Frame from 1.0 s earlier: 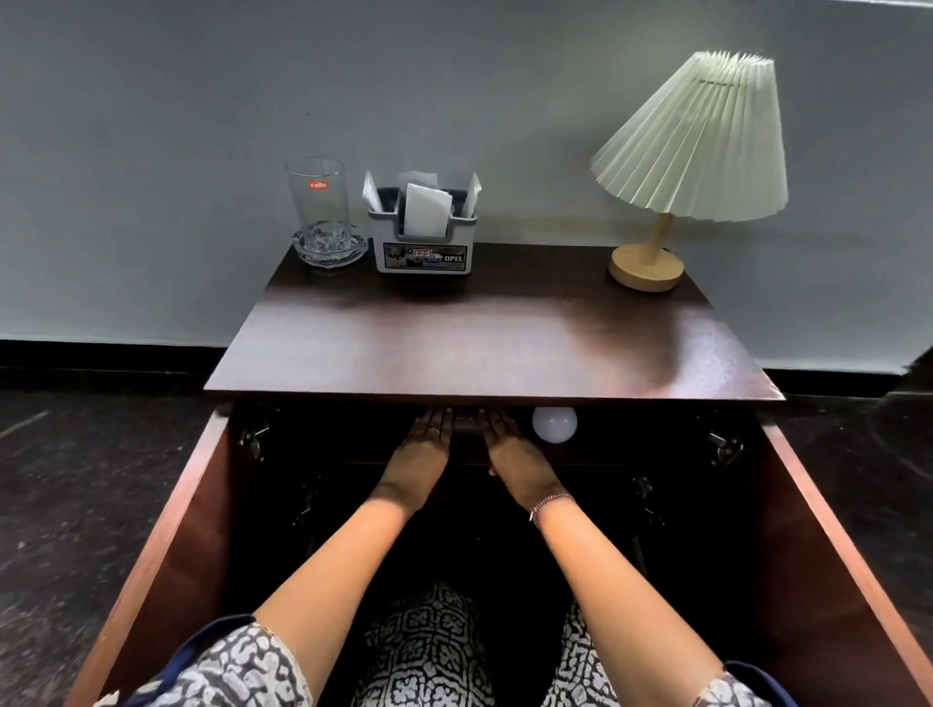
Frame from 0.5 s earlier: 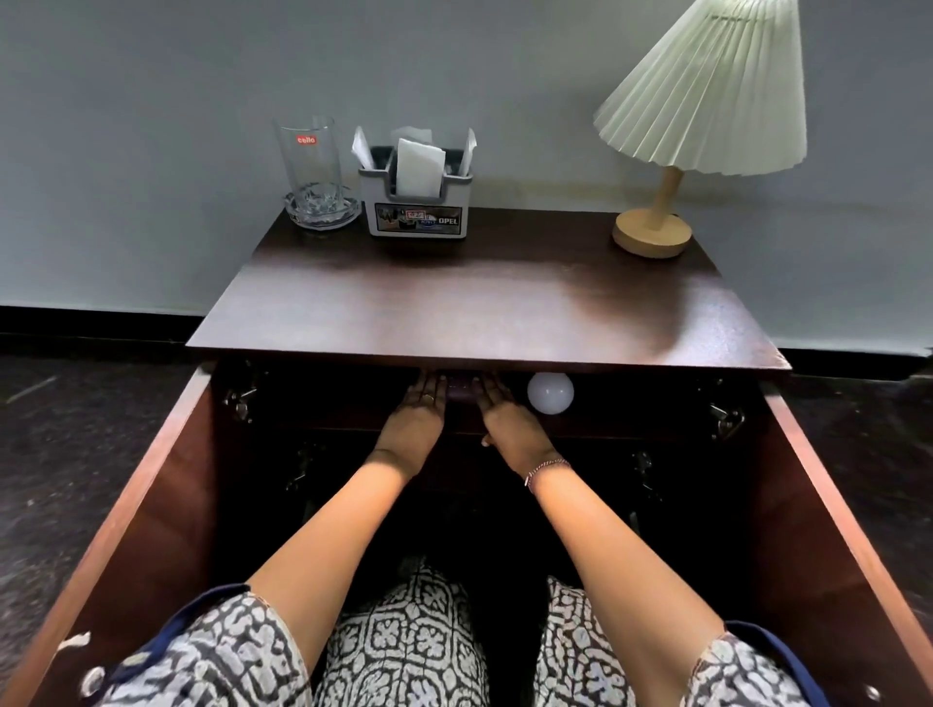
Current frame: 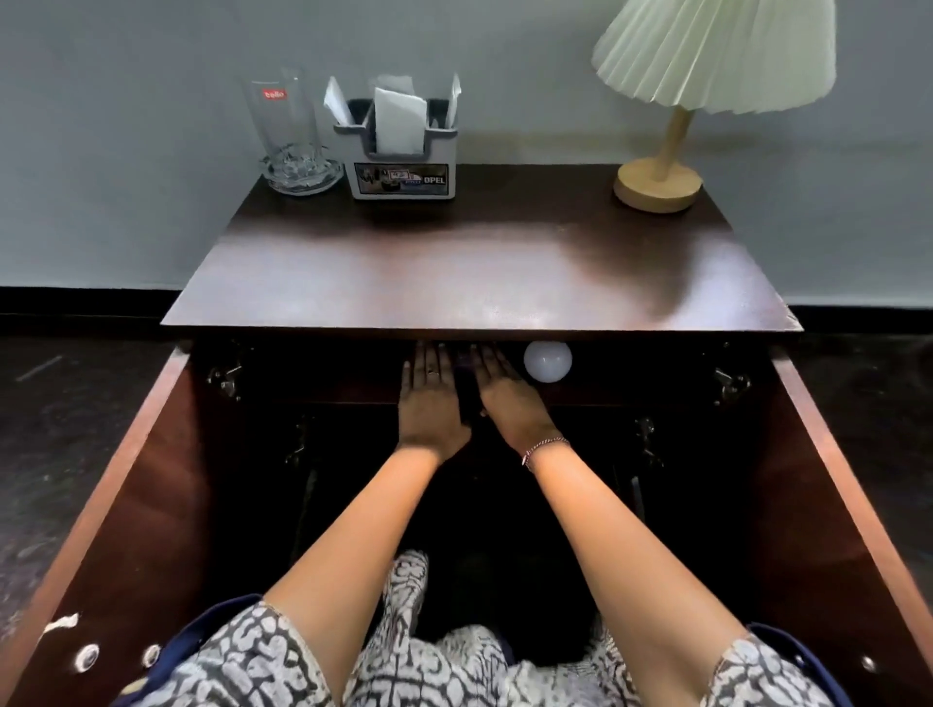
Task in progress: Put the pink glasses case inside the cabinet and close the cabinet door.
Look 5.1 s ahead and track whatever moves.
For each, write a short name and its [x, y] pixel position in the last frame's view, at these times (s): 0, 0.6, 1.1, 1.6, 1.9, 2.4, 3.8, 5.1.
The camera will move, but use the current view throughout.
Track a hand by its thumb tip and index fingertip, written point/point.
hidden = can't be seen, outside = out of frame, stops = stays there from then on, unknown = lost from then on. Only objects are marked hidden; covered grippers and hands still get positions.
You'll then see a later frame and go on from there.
brown wooden cabinet door: [138, 518] [138, 518] [138, 518] [138, 518] [143, 535] [209, 514] [336, 430] [325, 394]
brown wooden cabinet door: [828, 518] [828, 518] [828, 518] [828, 518] [817, 537] [761, 526] [608, 417] [633, 393]
left hand: [471, 411]/[437, 344] [448, 461]/[399, 384] [259, 628]/[174, 487] outside outside/[8, 700] [179, 706]/[176, 687] [430, 458]/[394, 483] [430, 396]/[433, 396]
right hand: [487, 399]/[478, 343] [476, 492]/[500, 408] [733, 683]/[760, 554] outside outside [821, 691]/[841, 635] [546, 448]/[555, 457] [513, 404]/[509, 407]

